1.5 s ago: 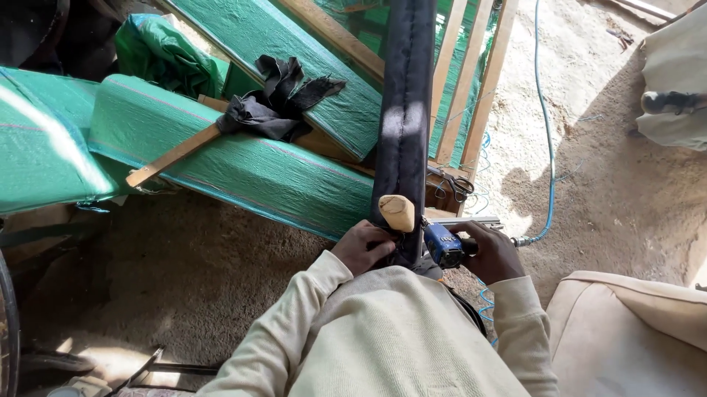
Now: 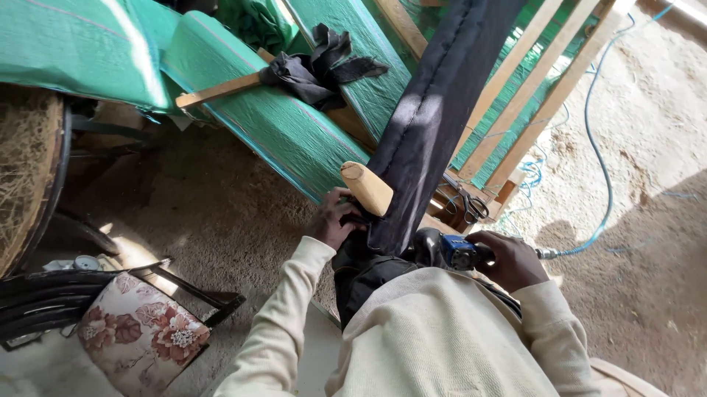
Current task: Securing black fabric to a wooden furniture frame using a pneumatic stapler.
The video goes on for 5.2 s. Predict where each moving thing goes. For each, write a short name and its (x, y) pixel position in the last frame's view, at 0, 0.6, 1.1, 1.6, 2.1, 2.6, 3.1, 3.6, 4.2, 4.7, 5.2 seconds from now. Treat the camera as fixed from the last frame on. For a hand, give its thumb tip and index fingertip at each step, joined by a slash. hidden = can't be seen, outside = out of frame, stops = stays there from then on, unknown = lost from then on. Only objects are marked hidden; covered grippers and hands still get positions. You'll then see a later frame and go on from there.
blue pneumatic stapler: (466, 253) (464, 247) (470, 246) (463, 230) (457, 232) (458, 229) (461, 233) (436, 224) (424, 227) (439, 217) (462, 182)
black fabric-covered wooden frame with legs: (436, 99) (441, 95) (439, 88) (438, 85) (432, 89) (429, 86) (426, 88) (413, 90) (403, 89) (390, 87) (423, 78)
left hand: (362, 223)/(356, 218) (372, 214)/(334, 205) (367, 212)/(355, 211) (354, 222)/(345, 208) (373, 221)/(340, 197) (362, 222)/(363, 218) (372, 223)/(366, 222) (372, 224)/(366, 215) (372, 220)/(367, 218) (373, 223)/(334, 192) (362, 218)/(340, 199)
right hand: (479, 266)/(469, 243) (478, 260)/(465, 237) (485, 254)/(466, 238) (478, 239)/(461, 223) (468, 240)/(452, 224) (468, 238)/(455, 220) (471, 243)/(456, 222) (446, 232)/(426, 214) (428, 235)/(410, 217) (444, 226)/(428, 209) (459, 194)/(458, 181)

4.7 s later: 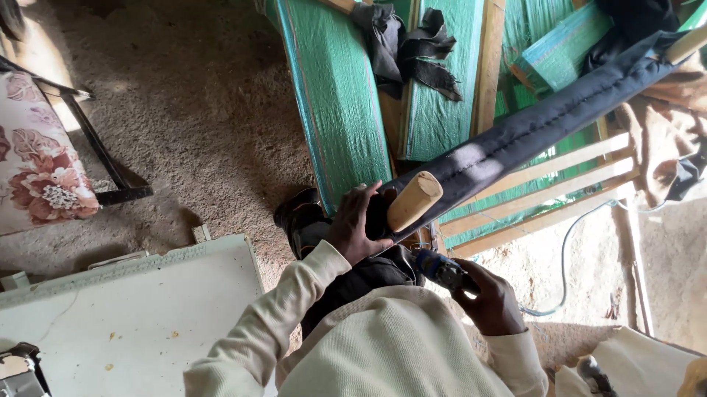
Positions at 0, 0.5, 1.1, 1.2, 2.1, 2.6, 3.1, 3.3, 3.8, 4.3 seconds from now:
blue pneumatic stapler: (446, 272) (482, 255) (476, 162) (475, 163) (476, 160) (476, 165) (485, 172) (485, 172) (490, 172) (524, 199)
black fabric-covered wooden frame with legs: (515, 143) (544, 158) (560, 155) (561, 154) (528, 150) (526, 144) (563, 167) (571, 168) (581, 181) (590, 174)
left hand: (391, 240)/(382, 188) (387, 228)/(383, 198) (372, 213)/(373, 207) (379, 218)/(377, 207) (377, 228)/(380, 229) (381, 190)/(379, 195) (410, 235)/(405, 188) (425, 224)/(413, 188) (434, 222)/(429, 187) (435, 221)/(430, 193)
right hand: (454, 287)/(452, 265) (481, 268)/(487, 256) (458, 186)/(469, 160) (457, 188)/(471, 163) (455, 191)/(470, 163) (469, 195)/(486, 173) (494, 262)/(505, 248) (503, 267)/(513, 254) (510, 209)/(526, 194) (538, 220)/(537, 219)

